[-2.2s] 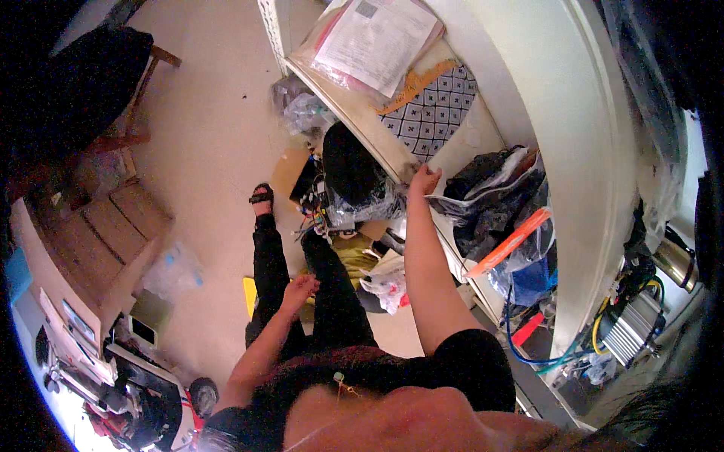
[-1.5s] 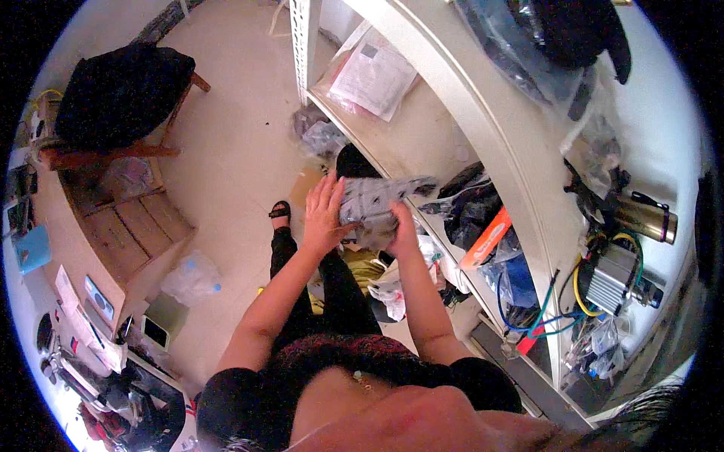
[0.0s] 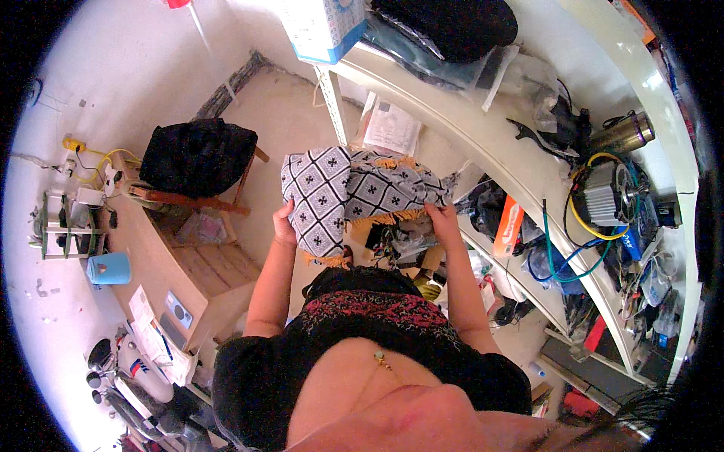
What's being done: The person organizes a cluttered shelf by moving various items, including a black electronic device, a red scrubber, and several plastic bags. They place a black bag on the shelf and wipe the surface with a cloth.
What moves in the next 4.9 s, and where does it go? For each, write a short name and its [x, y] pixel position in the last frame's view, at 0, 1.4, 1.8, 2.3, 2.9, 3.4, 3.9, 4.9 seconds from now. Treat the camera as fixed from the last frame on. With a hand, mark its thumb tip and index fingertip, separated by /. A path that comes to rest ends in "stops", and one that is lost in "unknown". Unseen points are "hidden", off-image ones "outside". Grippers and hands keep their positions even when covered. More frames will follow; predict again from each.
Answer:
grey patterned cloth with orange fringe: [356, 192] [372, 212] [399, 209] [539, 77] [536, 89] stops
small grey-brown wiping rag: hidden hidden hidden [435, 267] [389, 226] [359, 232] [400, 238] [385, 254]
left hand: [290, 202]/[311, 187] [354, 210]/[354, 207] [385, 218]/[385, 211] [508, 46]/[499, 39] [386, 229]/[392, 220] [337, 211]/[339, 209] [365, 223]/[364, 203] [367, 246]/[369, 243]
right hand: [424, 203]/[427, 194] [403, 246]/[405, 216] [386, 259]/[388, 229] [457, 256]/[454, 248] [408, 239]/[415, 220] [402, 242]/[401, 237] [422, 238]/[416, 234] [398, 258]/[399, 256]

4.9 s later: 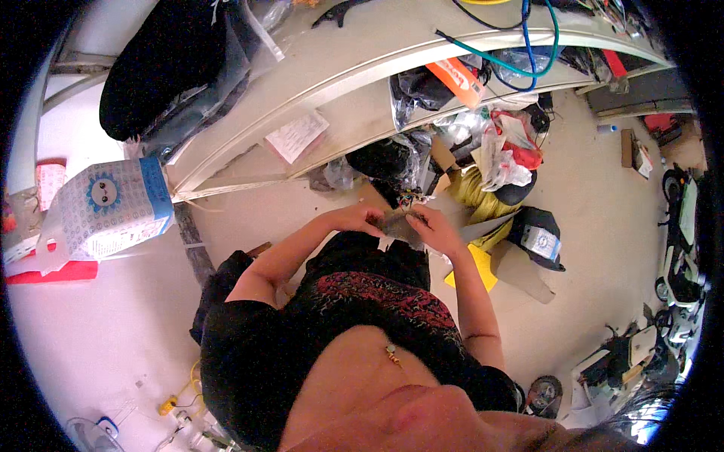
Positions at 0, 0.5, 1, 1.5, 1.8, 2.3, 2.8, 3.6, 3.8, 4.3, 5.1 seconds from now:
small grey-brown wiping rag: [398, 226] [391, 214] [380, 183] [388, 191] [382, 178] [408, 109] [400, 107] [387, 94] [383, 96] [352, 123] [351, 131]
small white scrap of wrapper: hidden hidden hidden hidden hidden hidden [351, 61] [328, 174] [324, 198] [353, 174] hidden
left hand: [381, 237]/[380, 230] [372, 206]/[374, 190] [382, 197]/[368, 167] [379, 197]/[367, 191] [370, 178]/[372, 171] [349, 159]/[340, 153] [386, 64]/[378, 54] [327, 188]/[327, 182] [324, 208]/[324, 204] [355, 183]/[354, 178] [334, 146]/[328, 141]
right hand: [409, 221]/[408, 216] [404, 238]/[407, 213] [390, 208]/[391, 185] [398, 193]/[387, 177] [381, 170]/[380, 167] [406, 123]/[404, 109] [404, 116]/[397, 107] [395, 101]/[389, 93] [388, 106]/[382, 98] [359, 138]/[353, 126] [413, 136]/[408, 124]

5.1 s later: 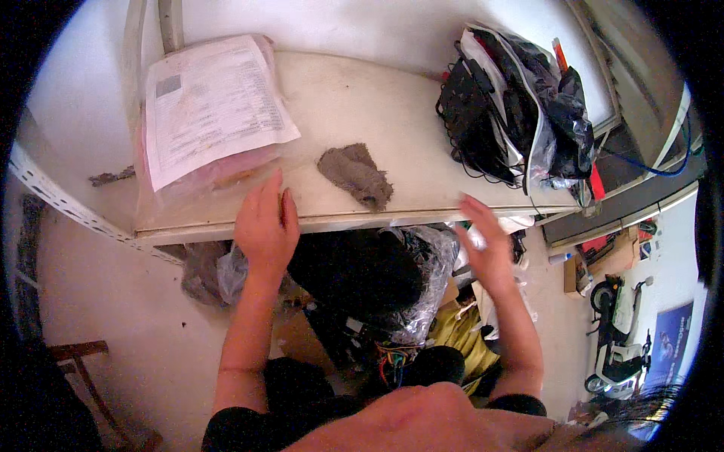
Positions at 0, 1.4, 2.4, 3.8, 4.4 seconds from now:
small grey-brown wiping rag: [355, 174] [413, 74] [368, 75] [396, 96] [356, 137]
left hand: [288, 199]/[284, 176] [301, 240]/[302, 228] [303, 242]/[303, 231] [276, 173]/[279, 157] [267, 187]/[267, 176]
right hand: [468, 233]/[472, 206] [407, 84]/[413, 82] [367, 83]/[370, 76] [404, 109]/[400, 96] [377, 141]/[368, 125]

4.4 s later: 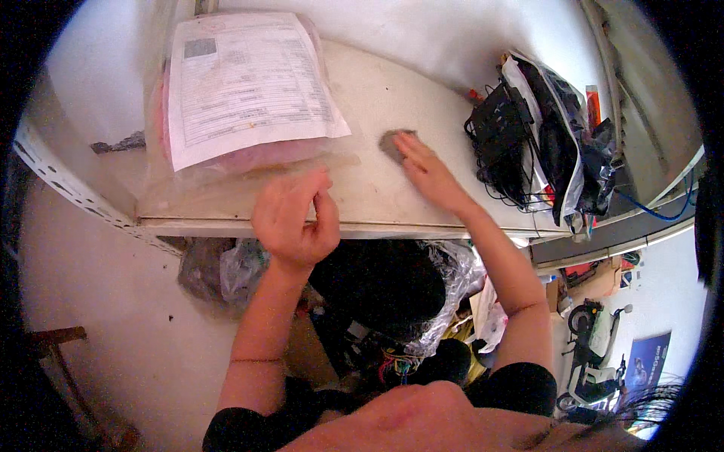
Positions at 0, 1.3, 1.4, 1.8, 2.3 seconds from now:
small grey-brown wiping rag: [395, 144] [434, 107] [389, 108] [413, 77] [345, 54]
left hand: [318, 184]/[325, 171] [309, 200]/[316, 183] [299, 200]/[304, 183] [267, 199]/[267, 181] [263, 202]/[262, 184]
right hand: [413, 151]/[404, 133] [425, 121]/[429, 109] [396, 120]/[400, 104] [408, 87]/[410, 81] [361, 64]/[359, 57]

